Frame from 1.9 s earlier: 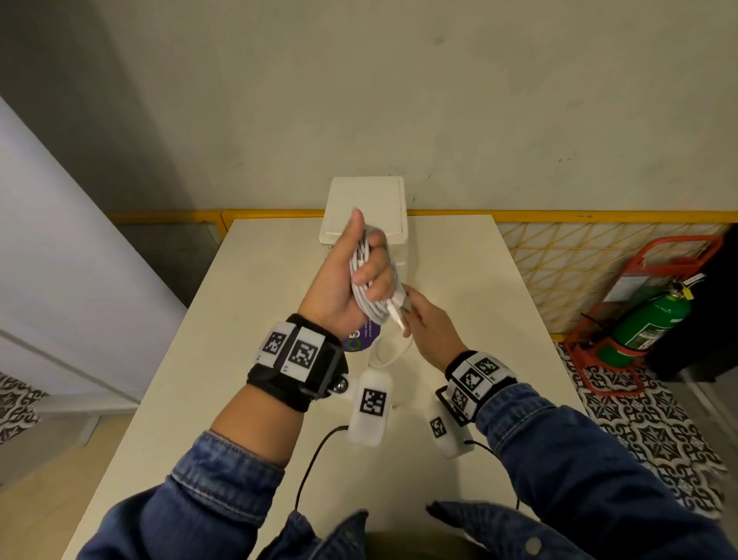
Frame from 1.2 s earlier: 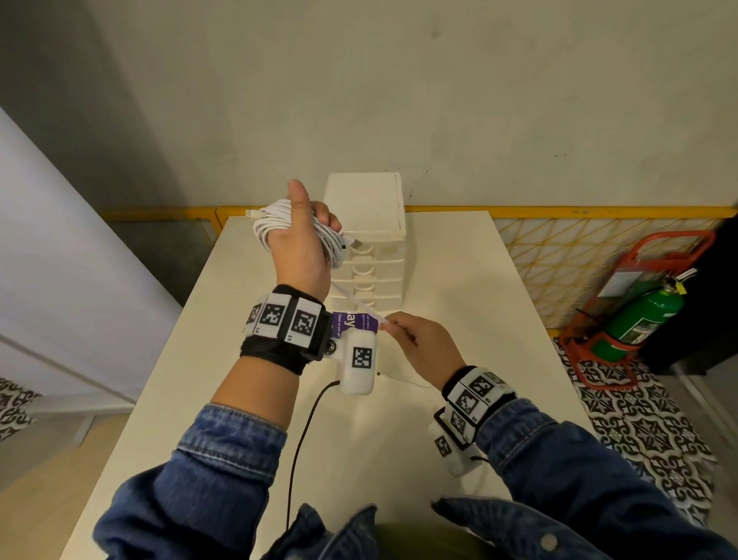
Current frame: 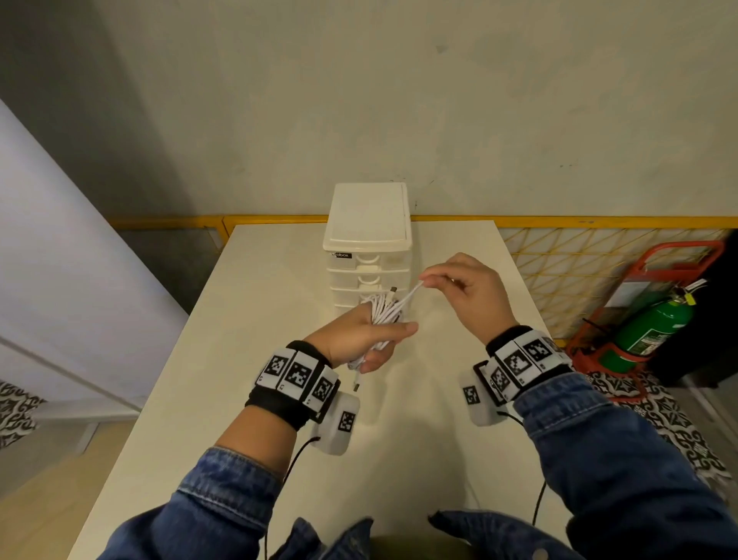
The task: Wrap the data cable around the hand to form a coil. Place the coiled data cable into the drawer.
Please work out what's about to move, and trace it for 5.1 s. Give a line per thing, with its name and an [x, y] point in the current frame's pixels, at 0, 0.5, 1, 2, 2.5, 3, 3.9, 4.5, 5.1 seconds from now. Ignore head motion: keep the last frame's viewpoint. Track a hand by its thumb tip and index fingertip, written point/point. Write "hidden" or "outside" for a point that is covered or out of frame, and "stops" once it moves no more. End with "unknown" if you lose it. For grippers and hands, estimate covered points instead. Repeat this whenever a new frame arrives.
white data cable: [382, 318] [369, 301] [354, 277] [345, 271] [394, 331] [398, 349] [413, 328] [441, 340] [392, 335]
left hand: [416, 326]/[391, 346] [382, 258]/[382, 294] [359, 231]/[359, 259] [387, 263]/[377, 299] [391, 266]/[430, 349] [400, 278]/[427, 354] [421, 306]/[418, 288] [442, 321]/[435, 303] [399, 321]/[391, 323]
right hand: [427, 275]/[422, 272] [437, 290]/[421, 288] [422, 317]/[407, 312] [382, 314]/[376, 316] [388, 300]/[391, 271] [386, 320]/[404, 319] [429, 279]/[414, 294] [446, 286]/[439, 308] [398, 287]/[395, 302]

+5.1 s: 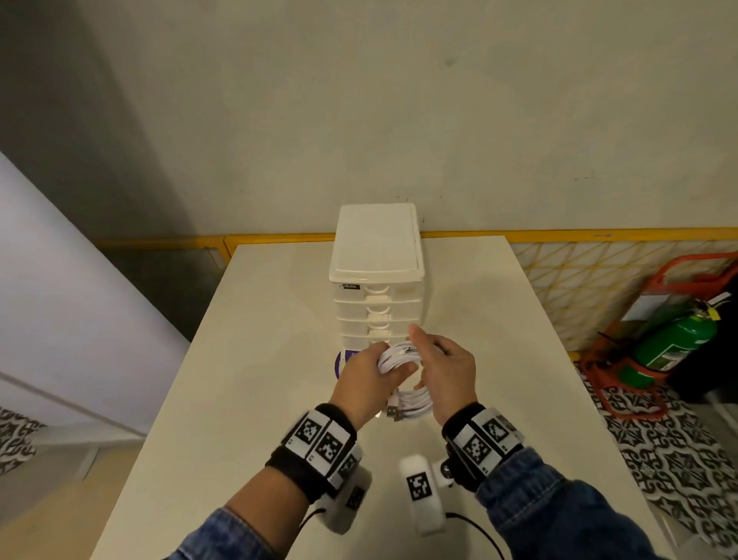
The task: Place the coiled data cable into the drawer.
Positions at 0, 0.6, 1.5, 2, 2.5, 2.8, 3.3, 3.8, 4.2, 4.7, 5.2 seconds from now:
white data cable: [405, 380] [377, 384] [337, 270] [340, 278] [340, 276] [339, 276] [339, 275] [340, 276] [340, 276] [359, 349] [388, 366]
translucent plastic drawer: [367, 343] [367, 343] [367, 343] [379, 334] [377, 338] [376, 352] [377, 368] stops
left hand: [413, 363]/[403, 366] [389, 363]/[389, 352] [331, 231]/[333, 241] [339, 246]/[333, 257] [339, 247]/[332, 262] [340, 247]/[331, 262] [341, 249]/[332, 260] [338, 243]/[331, 265] [339, 246]/[329, 263] [359, 314]/[353, 329] [379, 338]/[380, 355]
right hand: [411, 327]/[408, 343] [385, 330]/[389, 342] [385, 342]/[381, 347] [378, 343]/[372, 347] [370, 346]/[373, 352] [370, 373]/[372, 381] [372, 401]/[374, 410] [401, 379]/[413, 419] [414, 386]/[416, 404] [416, 374]/[422, 388] [417, 376]/[420, 394]

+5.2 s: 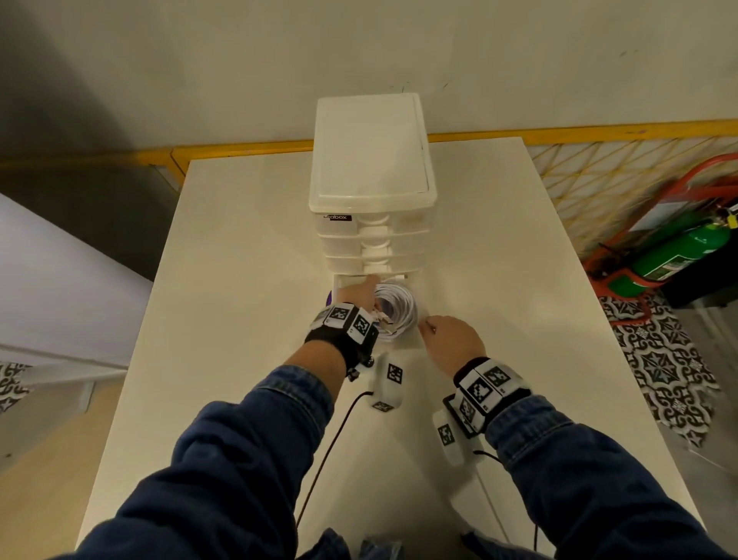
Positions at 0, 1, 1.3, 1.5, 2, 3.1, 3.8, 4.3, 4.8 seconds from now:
white data cable: [390, 309] [380, 301] [378, 303] [379, 302] [379, 303] [384, 305] [377, 301] hidden hidden
translucent plastic drawer: [378, 313] [379, 314] [379, 315] [378, 314] [379, 314] [378, 311] [379, 306] [380, 279] [379, 277]
left hand: [378, 278]/[380, 299] [386, 318]/[374, 284] [378, 328]/[388, 288] [384, 326]/[399, 291] [378, 328]/[392, 298] [376, 301]/[383, 286] [361, 172]/[312, 149] stops
right hand: [424, 319]/[426, 337] [421, 321]/[426, 336] [421, 320]/[426, 337] [422, 320]/[425, 337] [423, 320]/[428, 340] [423, 319]/[426, 337] [392, 342]/[396, 299] [395, 285]/[421, 261] [383, 283]/[426, 252]

